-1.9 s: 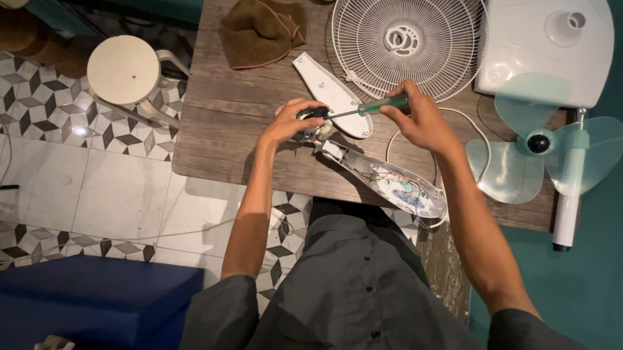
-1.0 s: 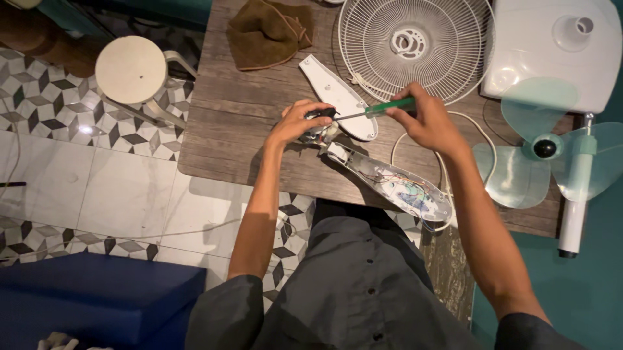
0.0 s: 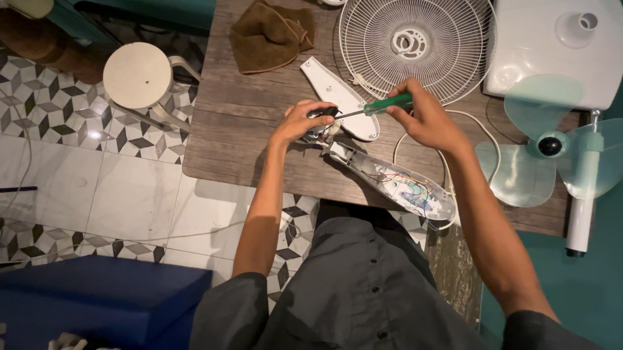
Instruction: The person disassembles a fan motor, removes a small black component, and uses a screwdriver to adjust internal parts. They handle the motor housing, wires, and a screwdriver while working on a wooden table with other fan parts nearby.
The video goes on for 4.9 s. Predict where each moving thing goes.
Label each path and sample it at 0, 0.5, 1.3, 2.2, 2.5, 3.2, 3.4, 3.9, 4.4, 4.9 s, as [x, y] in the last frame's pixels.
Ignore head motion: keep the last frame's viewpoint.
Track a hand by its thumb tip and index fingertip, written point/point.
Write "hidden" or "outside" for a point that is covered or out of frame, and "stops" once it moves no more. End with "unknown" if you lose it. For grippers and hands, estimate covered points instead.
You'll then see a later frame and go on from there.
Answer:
right hand: [386, 110]/[396, 94] [385, 112]/[399, 94] [390, 113]/[401, 109] [389, 113]/[399, 109] [389, 118]/[398, 102] [391, 119]/[397, 108] [392, 114]/[401, 110] [386, 113]/[397, 103] [388, 114]/[401, 106] [386, 110]/[396, 102]

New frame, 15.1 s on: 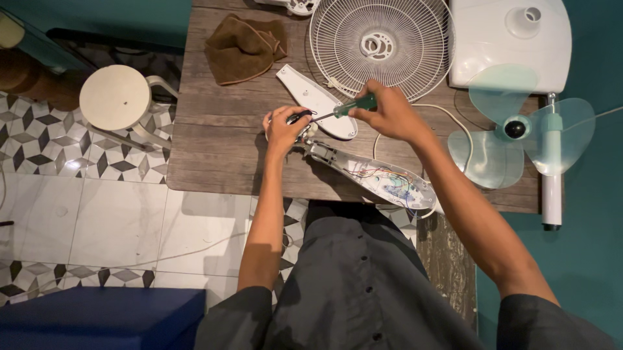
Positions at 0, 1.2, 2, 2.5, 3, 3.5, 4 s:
right hand: [351, 115]/[362, 104] [363, 116]/[366, 101] [355, 108]/[371, 111] [358, 103]/[372, 115] [355, 120]/[364, 103] [358, 107]/[382, 121] [358, 108]/[378, 111]

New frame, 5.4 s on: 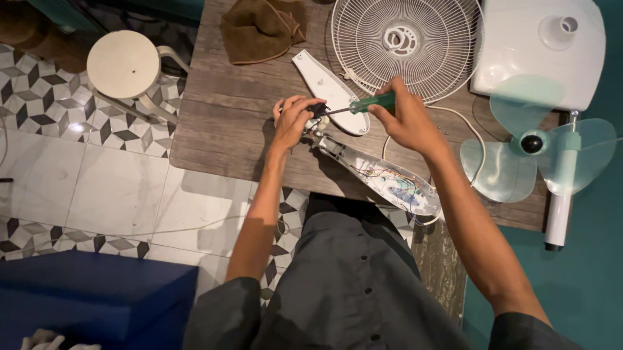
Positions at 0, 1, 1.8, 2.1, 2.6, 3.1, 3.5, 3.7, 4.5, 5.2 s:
green-handled screwdriver: [359, 106] [360, 106] [365, 107] [364, 104] [365, 108] [363, 107] [362, 110] [364, 112] [435, 116] [477, 153]
left hand: [311, 115]/[320, 104] [319, 124]/[319, 106] [319, 124]/[318, 107] [318, 126]/[318, 107] [319, 124]/[318, 106] [318, 125]/[318, 106] [318, 126]/[317, 107] [317, 126]/[318, 106] [316, 129]/[317, 110] [325, 129]/[321, 101]
right hand: [369, 107]/[383, 93] [370, 114]/[377, 93] [374, 116]/[388, 112] [376, 122]/[382, 101] [377, 125]/[381, 101] [377, 111]/[389, 118] [386, 101]/[391, 125] [390, 102]/[391, 117] [463, 121]/[459, 137] [485, 162]/[482, 167]

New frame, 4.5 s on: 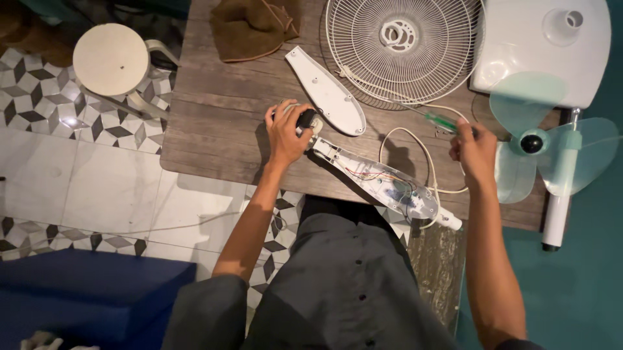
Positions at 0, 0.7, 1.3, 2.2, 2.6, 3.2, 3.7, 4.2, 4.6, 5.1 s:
green-handled screwdriver: [431, 118] [473, 150] [457, 151] stops
left hand: [309, 129]/[310, 109] [318, 129]/[313, 100] [303, 127]/[312, 101] [299, 120]/[312, 105] [302, 124]/[312, 106] [312, 132]/[310, 110] [308, 128]/[307, 112] [310, 138]/[306, 112] stops
right hand: [461, 120]/[457, 136] [485, 157]/[481, 162] [458, 167]/[468, 165] [311, 138]/[313, 137] [316, 138]/[315, 136] [315, 135]/[318, 138] [318, 139]/[317, 135] [326, 117]/[324, 107] [328, 119]/[323, 115] [328, 126]/[329, 106]

